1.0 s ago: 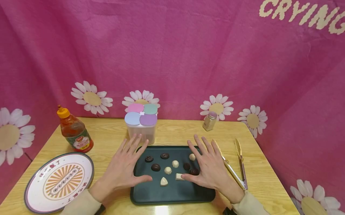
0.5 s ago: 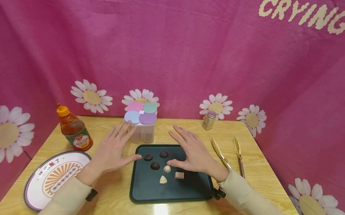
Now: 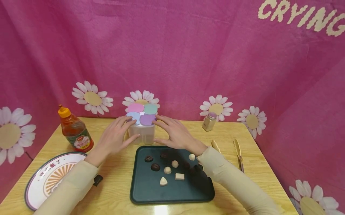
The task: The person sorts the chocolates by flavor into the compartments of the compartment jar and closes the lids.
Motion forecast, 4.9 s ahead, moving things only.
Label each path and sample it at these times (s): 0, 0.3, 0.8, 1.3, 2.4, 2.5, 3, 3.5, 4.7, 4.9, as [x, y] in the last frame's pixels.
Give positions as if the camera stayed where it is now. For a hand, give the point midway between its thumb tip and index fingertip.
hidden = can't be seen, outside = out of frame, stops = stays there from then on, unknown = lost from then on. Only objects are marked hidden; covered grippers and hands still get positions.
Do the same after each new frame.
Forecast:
left hand: [141, 129] [144, 127] [143, 126] [141, 124] [139, 124] [140, 124] [140, 123] [139, 118] [138, 110] [139, 110]
right hand: [157, 130] [153, 124] [152, 123] [148, 125] [146, 123] [146, 123] [146, 122] [149, 118] [171, 119] [190, 127]

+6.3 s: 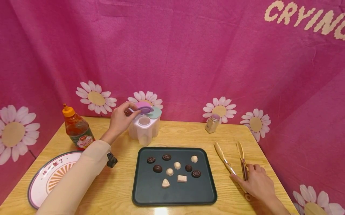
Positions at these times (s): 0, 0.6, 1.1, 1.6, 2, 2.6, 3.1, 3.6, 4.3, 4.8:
metal tongs with yellow tips: [237, 167] [235, 167] [234, 162] [234, 160] [233, 167] [228, 182] [225, 183] [226, 181] [200, 156] [183, 133]
round swirled dark chocolate: [196, 174] [196, 174] [196, 174] [196, 174] [196, 174] [196, 174] [196, 174] [196, 171] [173, 147] [157, 129]
right hand: [238, 170] [237, 169] [239, 161] [239, 159] [240, 165] [237, 180] [232, 181] [232, 178] [211, 153] [195, 134]

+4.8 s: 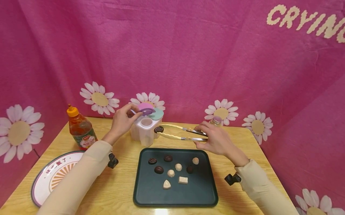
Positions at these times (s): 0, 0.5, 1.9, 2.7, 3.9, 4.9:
metal tongs with yellow tips: [185, 134] [173, 123] [212, 154] [216, 176] [201, 154] [172, 123]
round swirled dark chocolate: [159, 130] [148, 119] [148, 138] stops
small domed dark chocolate: [190, 170] [190, 170] [190, 170] [190, 170] [174, 148] [148, 120]
right hand: [196, 136] [185, 126] [221, 155] [224, 178] [210, 154] [182, 125]

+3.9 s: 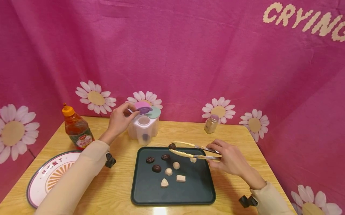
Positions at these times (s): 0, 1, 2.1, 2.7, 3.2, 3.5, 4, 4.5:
metal tongs with yellow tips: [198, 152] [169, 121] [192, 147] [189, 154] [187, 154] [188, 154] [182, 138] [174, 122]
small domed dark chocolate: [172, 146] [145, 119] hidden hidden hidden hidden hidden hidden
oval ridged dark chocolate: [165, 157] [165, 157] [165, 157] [165, 157] [165, 157] [165, 156] [159, 137] [148, 120]
right hand: [208, 153] [180, 123] [201, 147] [197, 153] [196, 153] [196, 153] [194, 138] [184, 124]

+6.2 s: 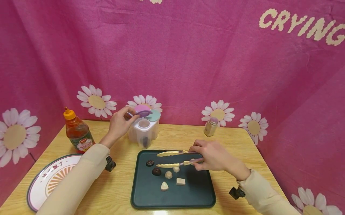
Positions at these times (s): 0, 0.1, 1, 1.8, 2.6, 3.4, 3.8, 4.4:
metal tongs with yellow tips: [182, 158] [181, 161] [178, 166] [178, 147] [170, 123] [177, 134] [178, 149] [174, 160]
large round dark chocolate: [156, 171] [156, 171] [156, 170] [154, 146] [146, 121] hidden hidden hidden
right hand: [192, 156] [191, 158] [186, 163] [189, 146] [180, 126] [188, 135] [188, 148] [183, 158]

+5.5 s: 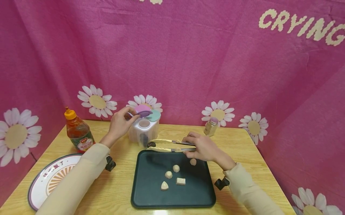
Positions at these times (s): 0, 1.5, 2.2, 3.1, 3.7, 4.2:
metal tongs with yellow tips: [175, 146] [174, 125] [200, 137] [236, 158] [234, 160] [233, 162]
right hand: [185, 146] [184, 127] [208, 138] [241, 159] [239, 161] [237, 163]

